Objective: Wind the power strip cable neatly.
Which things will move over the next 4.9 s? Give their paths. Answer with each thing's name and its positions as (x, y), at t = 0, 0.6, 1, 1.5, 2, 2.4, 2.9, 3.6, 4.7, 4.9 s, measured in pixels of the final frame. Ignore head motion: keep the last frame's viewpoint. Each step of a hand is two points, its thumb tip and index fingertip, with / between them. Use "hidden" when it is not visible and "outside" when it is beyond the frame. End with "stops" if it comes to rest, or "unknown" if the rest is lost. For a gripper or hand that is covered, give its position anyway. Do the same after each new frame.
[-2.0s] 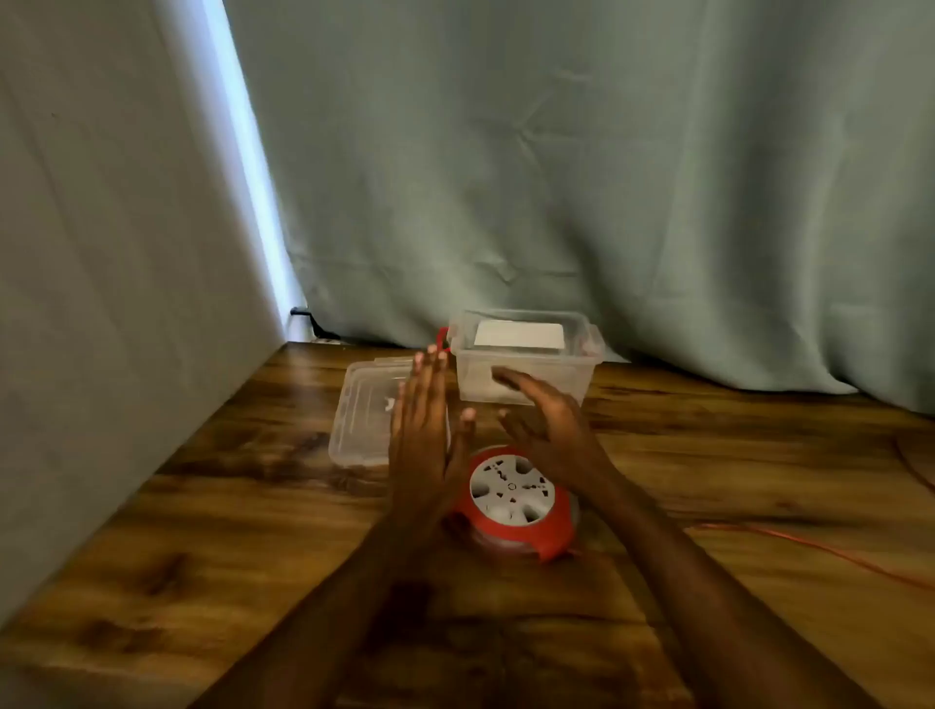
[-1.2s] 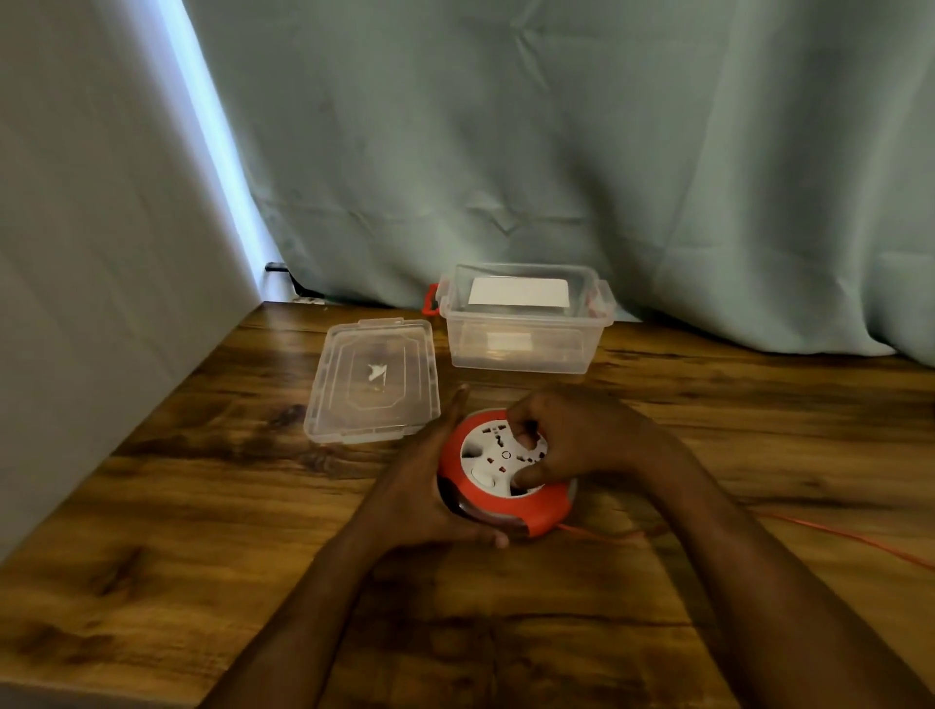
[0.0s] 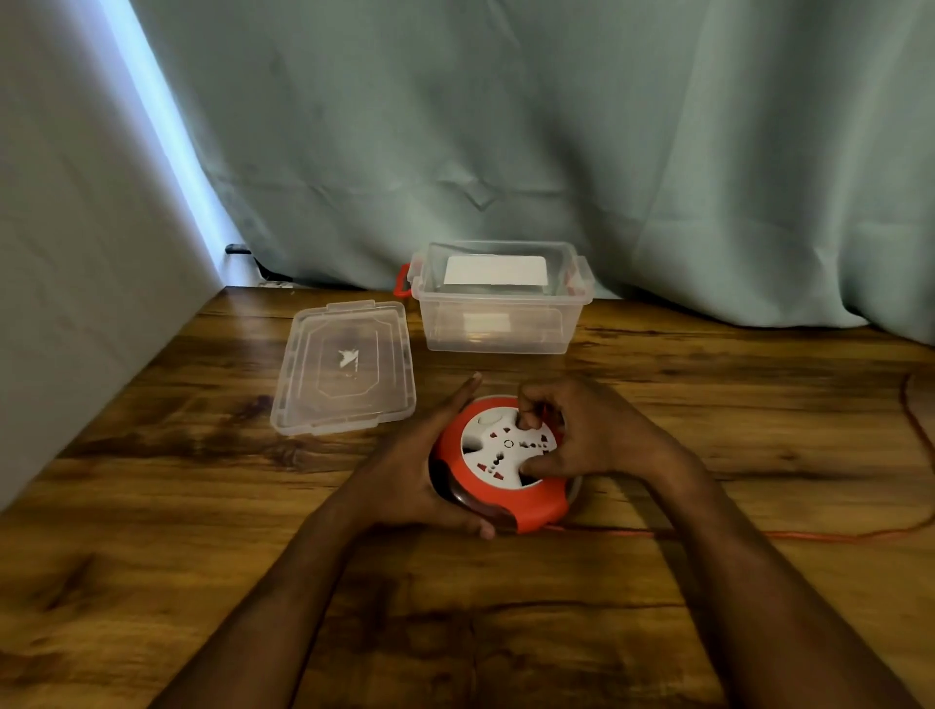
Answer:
round orange and white extension cord reel: (505, 460) (495, 448) (497, 454) (497, 448) (501, 430) (501, 428) (508, 437) stops
left hand: (492, 536)/(479, 377) (494, 518)/(471, 368) (487, 524)/(472, 372) (492, 519)/(476, 370) (484, 487)/(481, 355) (489, 491)/(477, 357) (496, 492)/(481, 347) (489, 484)/(473, 348) (492, 485)/(476, 358) (490, 482)/(474, 358)
right hand: (519, 471)/(534, 433) (460, 440)/(497, 427) (520, 455)/(495, 413) (506, 462)/(526, 433) (460, 422)/(476, 405) (514, 432)/(490, 395) (484, 432)/(521, 416) (523, 425)/(508, 383) (533, 419)/(524, 388) (526, 430)/(528, 391)

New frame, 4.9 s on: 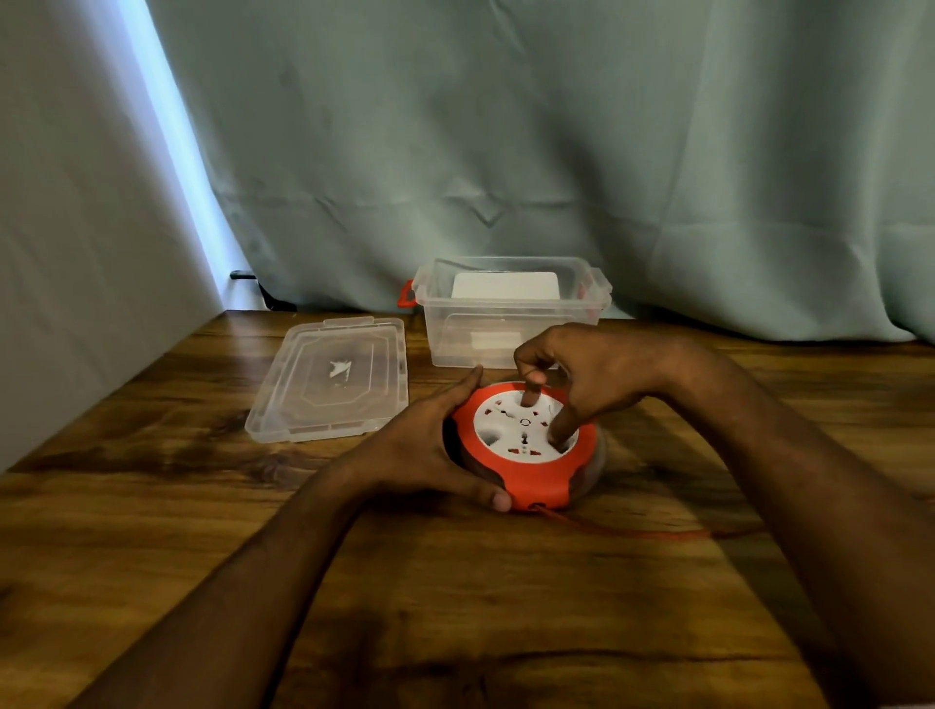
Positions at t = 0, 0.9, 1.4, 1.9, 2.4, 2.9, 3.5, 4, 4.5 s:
left hand: (504, 495)/(483, 365) (503, 491)/(505, 379) (508, 491)/(497, 366) (504, 492)/(518, 382) (500, 487)/(494, 361) stops
right hand: (544, 439)/(546, 392) (547, 431)/(488, 380) (507, 440)/(527, 403) (548, 423)/(503, 396) (533, 440)/(506, 364) (500, 433)/(534, 408) (547, 428)/(499, 387) (515, 439)/(520, 387) (524, 416)/(539, 392)

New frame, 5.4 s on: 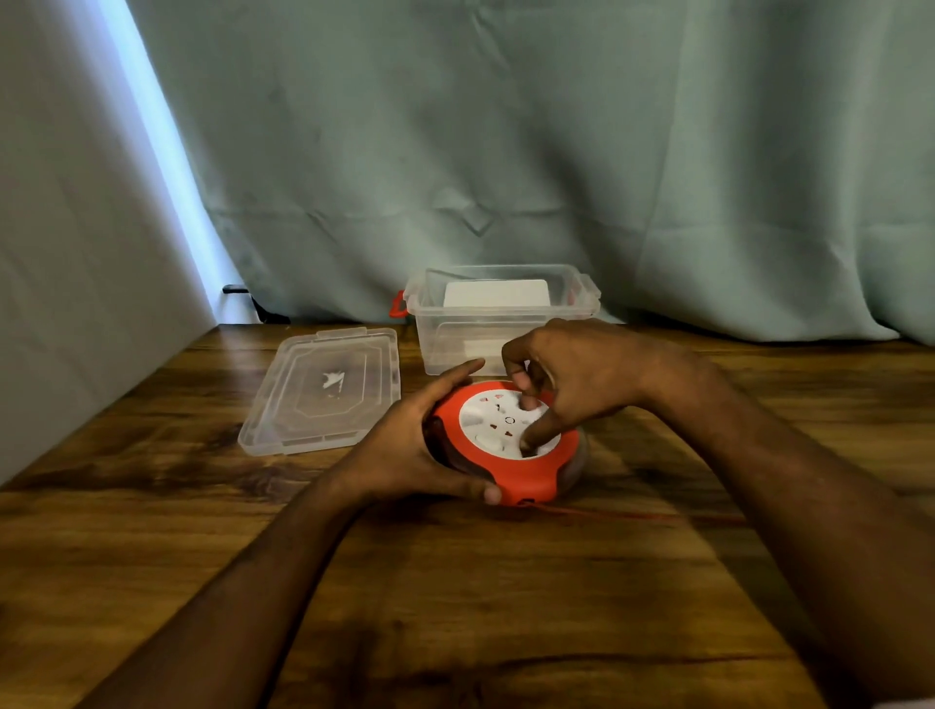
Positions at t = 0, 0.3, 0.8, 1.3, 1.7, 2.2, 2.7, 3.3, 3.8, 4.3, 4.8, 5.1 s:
left hand: (496, 494)/(483, 361) (494, 495)/(479, 358) (495, 495)/(483, 357) (497, 494)/(479, 357) (498, 494)/(485, 362) (497, 498)/(486, 361) (498, 499)/(492, 365) (499, 501)/(486, 359) (494, 499)/(465, 336) stops
right hand: (515, 444)/(527, 391) (490, 434)/(510, 403) (488, 432)/(513, 403) (537, 427)/(487, 391) (537, 436)/(484, 371) (486, 434)/(521, 419) (539, 435)/(477, 374) (491, 435)/(537, 415) (541, 426)/(515, 386) (505, 447)/(522, 401) (521, 419)/(492, 383) (541, 430)/(494, 364)

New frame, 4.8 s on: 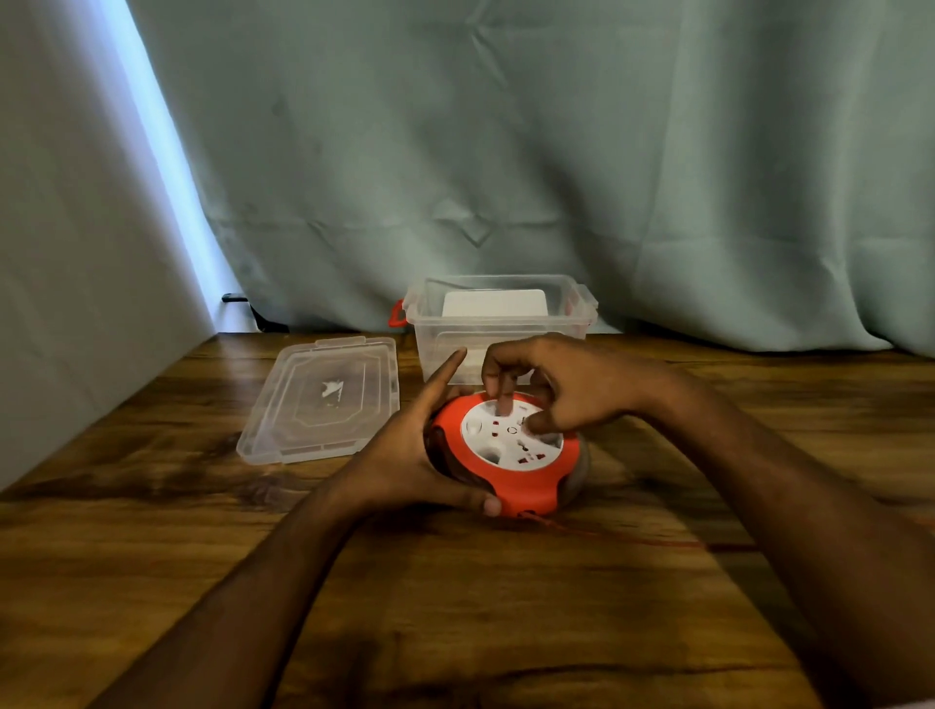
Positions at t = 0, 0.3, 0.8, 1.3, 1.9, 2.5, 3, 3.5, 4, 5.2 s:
right hand: (519, 428)/(490, 392) (539, 439)/(492, 373) (500, 449)/(506, 396) (525, 432)/(478, 381) (518, 455)/(494, 393) (498, 425)/(526, 426) (535, 447)/(489, 389) (486, 440)/(527, 427) (538, 438)/(482, 395) (538, 437)/(479, 375)

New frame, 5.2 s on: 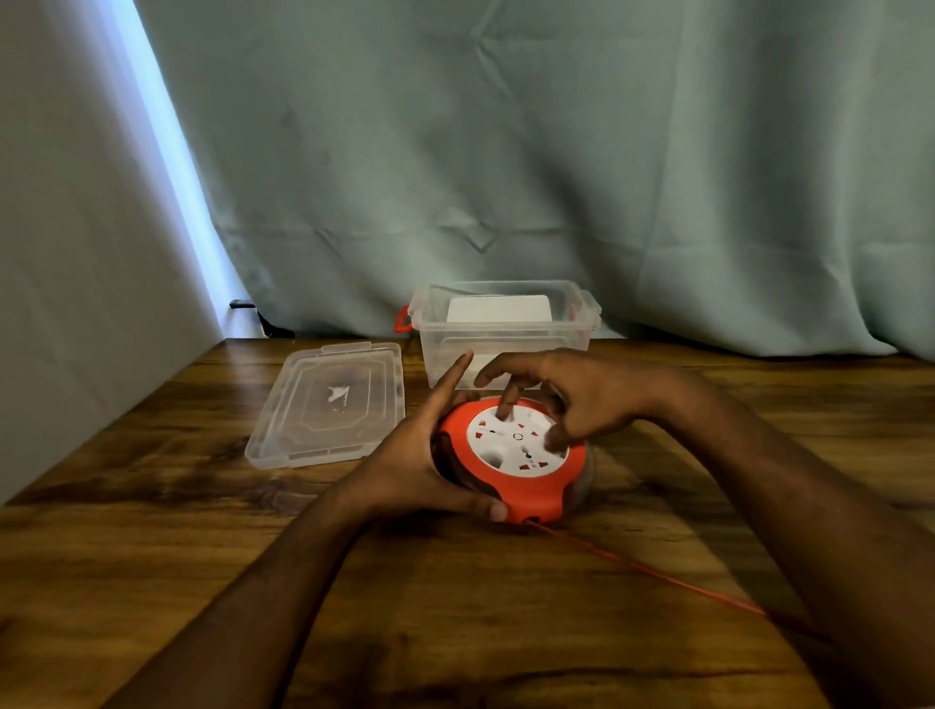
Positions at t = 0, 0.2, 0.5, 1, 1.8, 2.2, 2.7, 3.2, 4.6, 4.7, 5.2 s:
right hand: (542, 442)/(483, 380) (538, 450)/(481, 377) (504, 459)/(524, 428) (528, 438)/(501, 414) (497, 456)/(526, 423) (497, 424)/(519, 413) (544, 449)/(499, 397) (501, 456)/(514, 413) (491, 437)/(512, 434) (516, 439)/(496, 414) (544, 449)/(501, 398)

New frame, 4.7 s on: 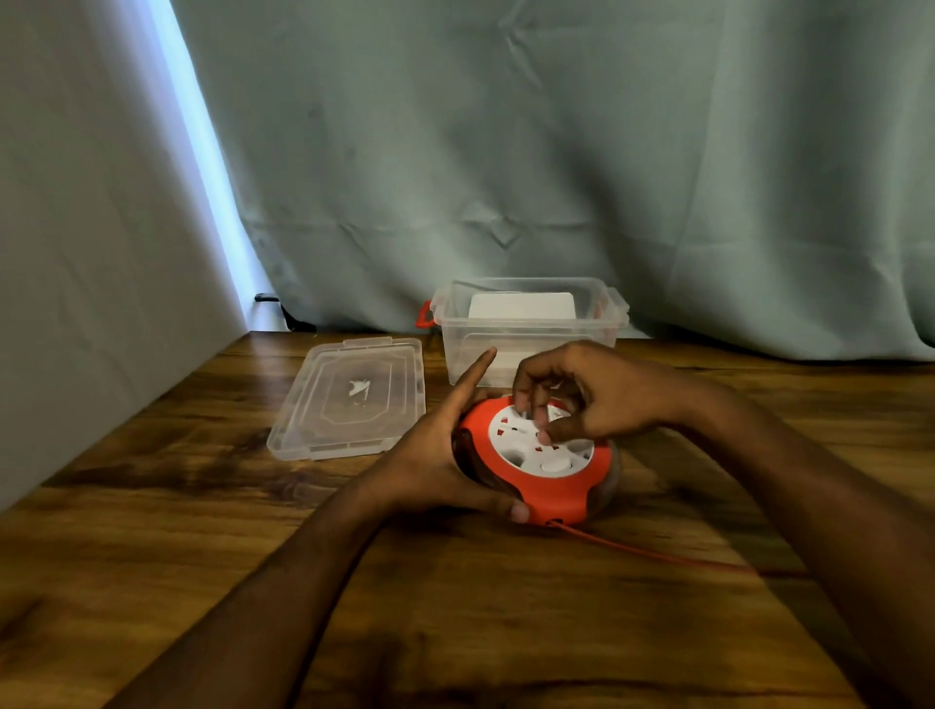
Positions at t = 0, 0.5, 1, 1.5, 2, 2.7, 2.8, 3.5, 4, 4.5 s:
round orange and white extension cord reel: (538, 458) (535, 454) (524, 454) (526, 448) (528, 450) (522, 451) (520, 450) (524, 457) (516, 454) (516, 448)
left hand: (519, 514)/(493, 350) (511, 509)/(474, 340) (479, 388)/(470, 367) (479, 389)/(483, 389) (472, 394)/(487, 385) (465, 386)/(483, 376) (464, 386)/(480, 377) (470, 392)/(489, 389) (463, 391)/(479, 394) (460, 385)/(475, 384)
right hand: (537, 437)/(517, 411) (566, 449)/(522, 395) (541, 455)/(521, 388) (529, 459)/(532, 398) (501, 440)/(526, 416) (541, 450)/(492, 363) (536, 454)/(496, 372) (492, 449)/(544, 441) (544, 444)/(502, 401) (511, 457)/(543, 413)

